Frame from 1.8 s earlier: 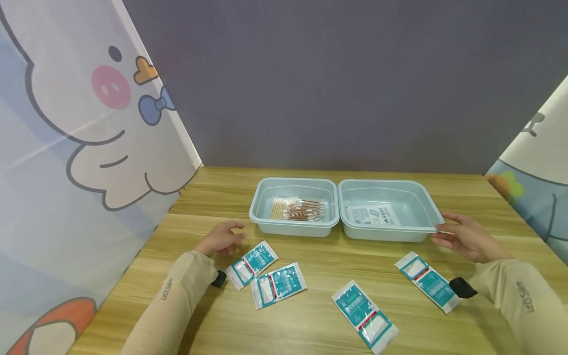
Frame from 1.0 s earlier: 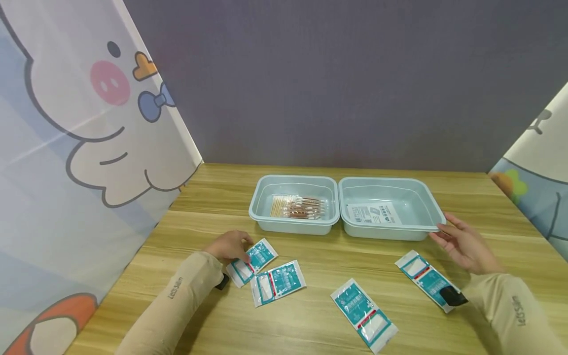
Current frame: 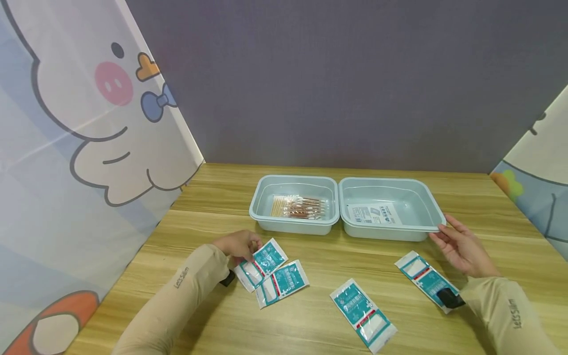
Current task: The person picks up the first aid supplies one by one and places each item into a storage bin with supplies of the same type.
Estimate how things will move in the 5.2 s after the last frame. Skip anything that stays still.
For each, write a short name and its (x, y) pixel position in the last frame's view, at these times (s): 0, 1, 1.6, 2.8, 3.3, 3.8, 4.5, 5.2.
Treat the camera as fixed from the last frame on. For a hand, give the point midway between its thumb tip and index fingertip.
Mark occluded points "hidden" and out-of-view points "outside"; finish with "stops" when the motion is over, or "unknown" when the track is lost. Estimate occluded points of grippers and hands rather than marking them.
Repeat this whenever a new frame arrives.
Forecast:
teal and white first aid packet: (261, 264) (302, 237) (314, 218) (344, 204) (353, 197) (358, 198) (368, 194) (373, 197)
left hand: (252, 263) (295, 234) (307, 216) (338, 200) (348, 196) (352, 194) (364, 190) (367, 193)

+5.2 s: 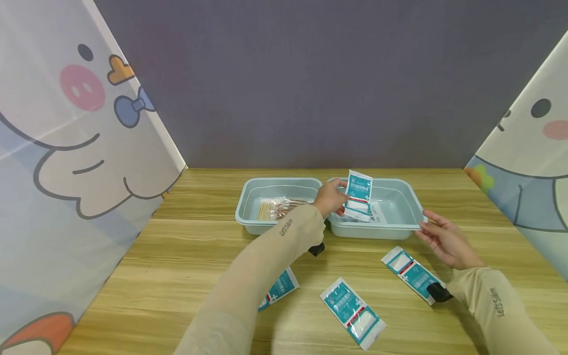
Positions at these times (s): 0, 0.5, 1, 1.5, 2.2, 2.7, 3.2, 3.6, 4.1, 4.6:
teal and white first aid packet: (359, 196) (355, 192) (353, 191) (352, 213) stops
left hand: (352, 192) (348, 189) (346, 186) (350, 188) (318, 231) (290, 257) (275, 277) (263, 287) (261, 292) (266, 287)

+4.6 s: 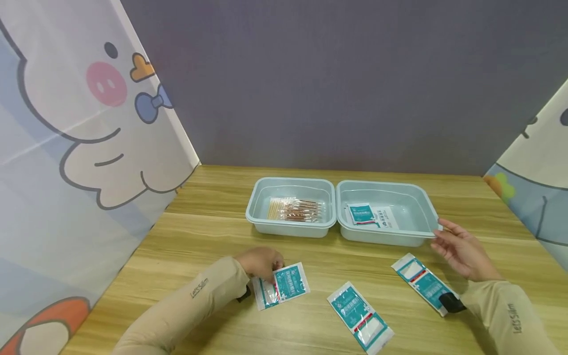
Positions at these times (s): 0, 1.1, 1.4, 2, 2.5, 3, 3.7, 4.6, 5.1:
teal and white first aid packet: (281, 286) (317, 235) (323, 222) (345, 202) (350, 195) (351, 190) (365, 187) stops
left hand: (273, 286) (311, 236) (320, 223) (337, 204) (344, 198) (345, 193) (358, 193) (364, 191) (365, 192)

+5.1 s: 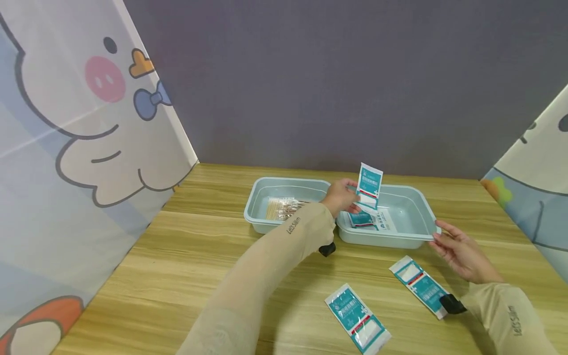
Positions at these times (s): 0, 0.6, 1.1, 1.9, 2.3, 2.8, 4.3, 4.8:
teal and white first aid packet: (368, 187) (370, 194) (372, 221) stops
left hand: (364, 193) (365, 198) (364, 205) (375, 240) (373, 263) (362, 293) (349, 310) (343, 305)

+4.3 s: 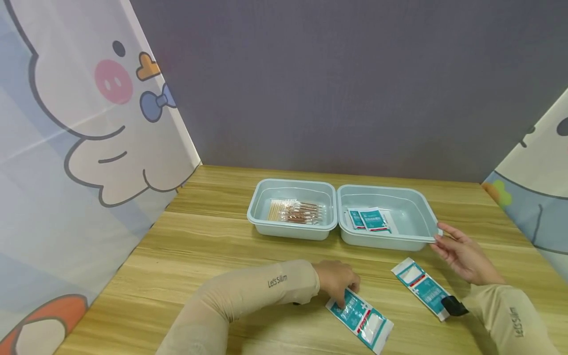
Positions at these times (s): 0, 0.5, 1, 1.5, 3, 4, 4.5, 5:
teal and white first aid packet: (360, 319) (359, 317) (363, 308) (371, 284) (370, 215) (366, 197) (368, 193) (371, 197)
left hand: (351, 311) (346, 306) (348, 298) (354, 277) (351, 218) (350, 201) (355, 197) (360, 200)

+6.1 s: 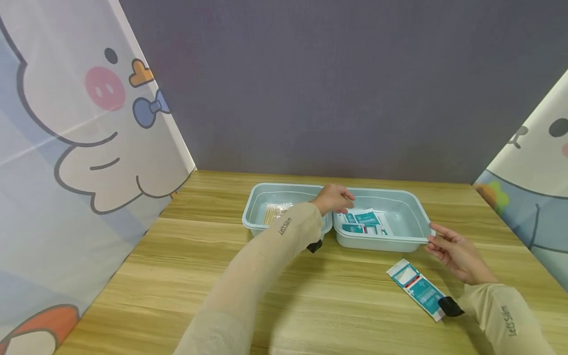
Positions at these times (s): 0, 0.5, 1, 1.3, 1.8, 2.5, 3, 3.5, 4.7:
teal and white first aid packet: (420, 290) (420, 290) (420, 290) (420, 290) (420, 290) (420, 290) (420, 290) (421, 292) (407, 284)
left hand: (358, 206) (389, 222) (413, 250) (415, 255) (421, 261) (427, 270) (433, 284) (422, 287) (403, 287)

